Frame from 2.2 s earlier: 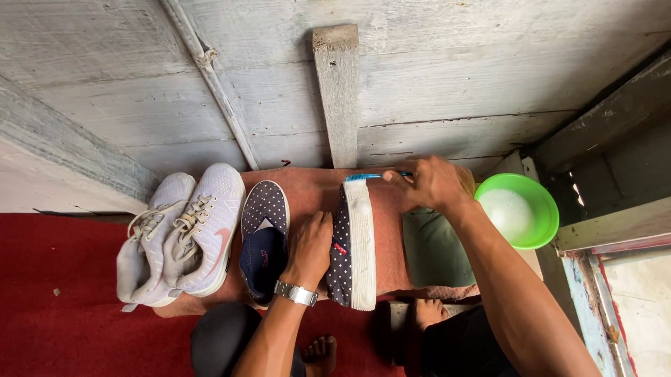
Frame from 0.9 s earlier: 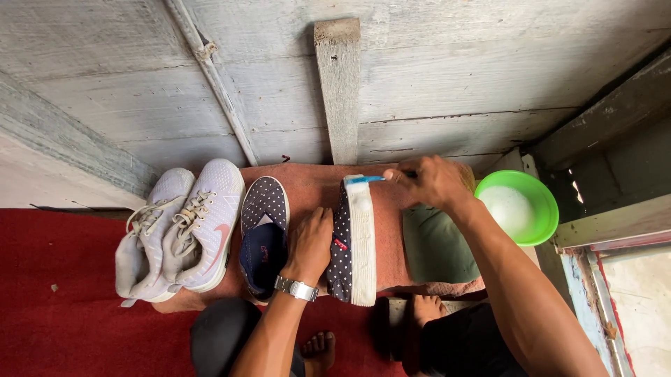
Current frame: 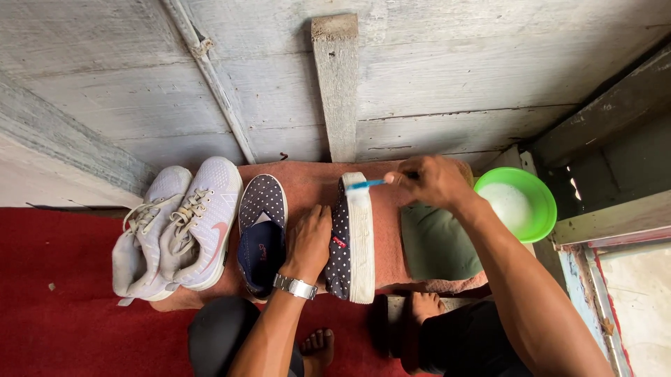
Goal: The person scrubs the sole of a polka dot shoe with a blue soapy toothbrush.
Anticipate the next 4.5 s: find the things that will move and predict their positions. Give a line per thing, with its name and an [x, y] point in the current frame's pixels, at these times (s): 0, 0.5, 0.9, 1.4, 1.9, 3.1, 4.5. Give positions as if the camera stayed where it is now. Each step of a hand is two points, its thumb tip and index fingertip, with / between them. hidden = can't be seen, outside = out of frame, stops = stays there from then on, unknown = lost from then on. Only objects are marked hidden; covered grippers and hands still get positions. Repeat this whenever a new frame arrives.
blue toothbrush: [377, 182] [373, 191] [377, 187] [373, 195] [385, 187] [383, 195] [374, 216]
right hand: [385, 175]/[397, 183] [384, 187]/[394, 189] [392, 186]/[398, 186] [384, 192]/[394, 193] [398, 183]/[409, 186] [393, 187]/[407, 189] [381, 208]/[396, 207]

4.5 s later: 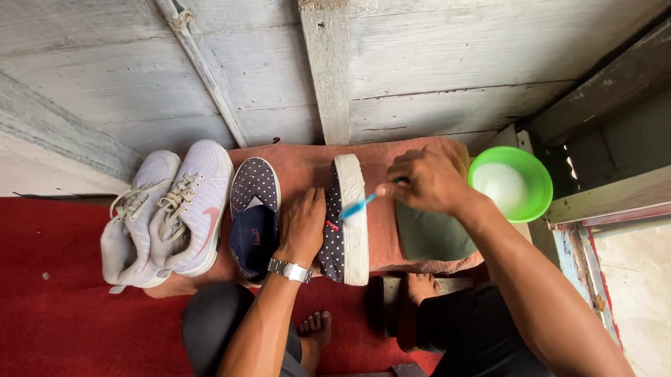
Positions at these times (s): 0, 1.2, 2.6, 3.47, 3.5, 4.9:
blue toothbrush: [369, 199] [378, 199] [376, 214] [382, 207] [379, 213] [381, 213]
right hand: [376, 191]/[391, 189] [387, 193]/[400, 186] [384, 209]/[393, 205] [389, 204]/[401, 199] stops

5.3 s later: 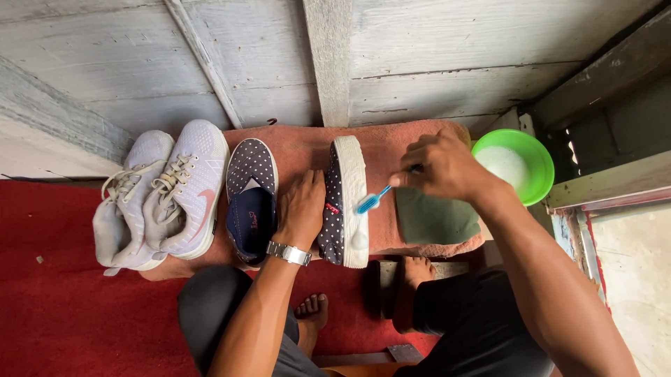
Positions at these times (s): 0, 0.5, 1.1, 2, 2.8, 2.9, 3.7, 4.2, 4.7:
blue toothbrush: [383, 193] [380, 199] [380, 202] [380, 202] [380, 207] [369, 230] [382, 259] [380, 232] [378, 199]
right hand: [392, 183]/[403, 178] [385, 194]/[399, 189] [385, 198]/[394, 192] [393, 194]/[404, 190] [385, 202]/[390, 198] [375, 218]/[380, 213] [396, 248]/[400, 250] [394, 222]/[397, 231] [402, 197]/[405, 199]

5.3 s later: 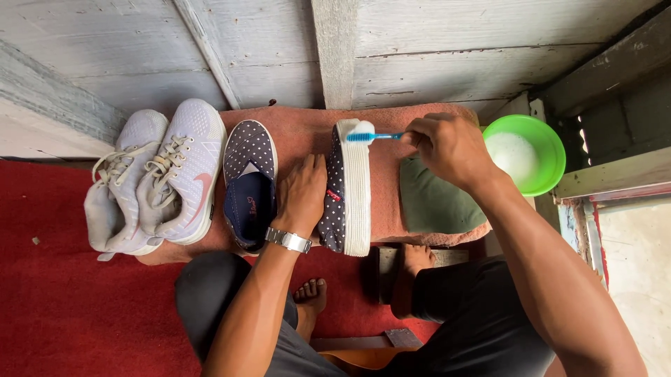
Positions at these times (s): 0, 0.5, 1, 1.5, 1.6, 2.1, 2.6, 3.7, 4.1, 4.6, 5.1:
blue toothbrush: [382, 136] [374, 127] [380, 153] [384, 144] [383, 161] [380, 188] [378, 113] [373, 114] [373, 121] [376, 122] [367, 132]
right hand: [410, 139]/[414, 144] [400, 128]/[410, 135] [408, 149]/[416, 156] [416, 146]/[417, 151] [409, 161]/[407, 166] [407, 185]/[404, 191] [408, 114]/[403, 117] [384, 99]/[395, 123] [382, 101]/[393, 125] [386, 105]/[399, 129] [375, 117]/[390, 134]

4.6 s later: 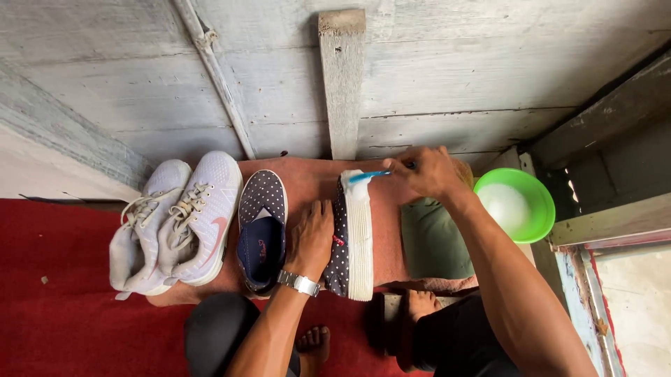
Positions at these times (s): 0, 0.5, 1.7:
blue toothbrush: [377, 174] [369, 183] [373, 193]
right hand: [386, 160]/[398, 180] [376, 170]/[390, 185] [379, 176]/[392, 190]

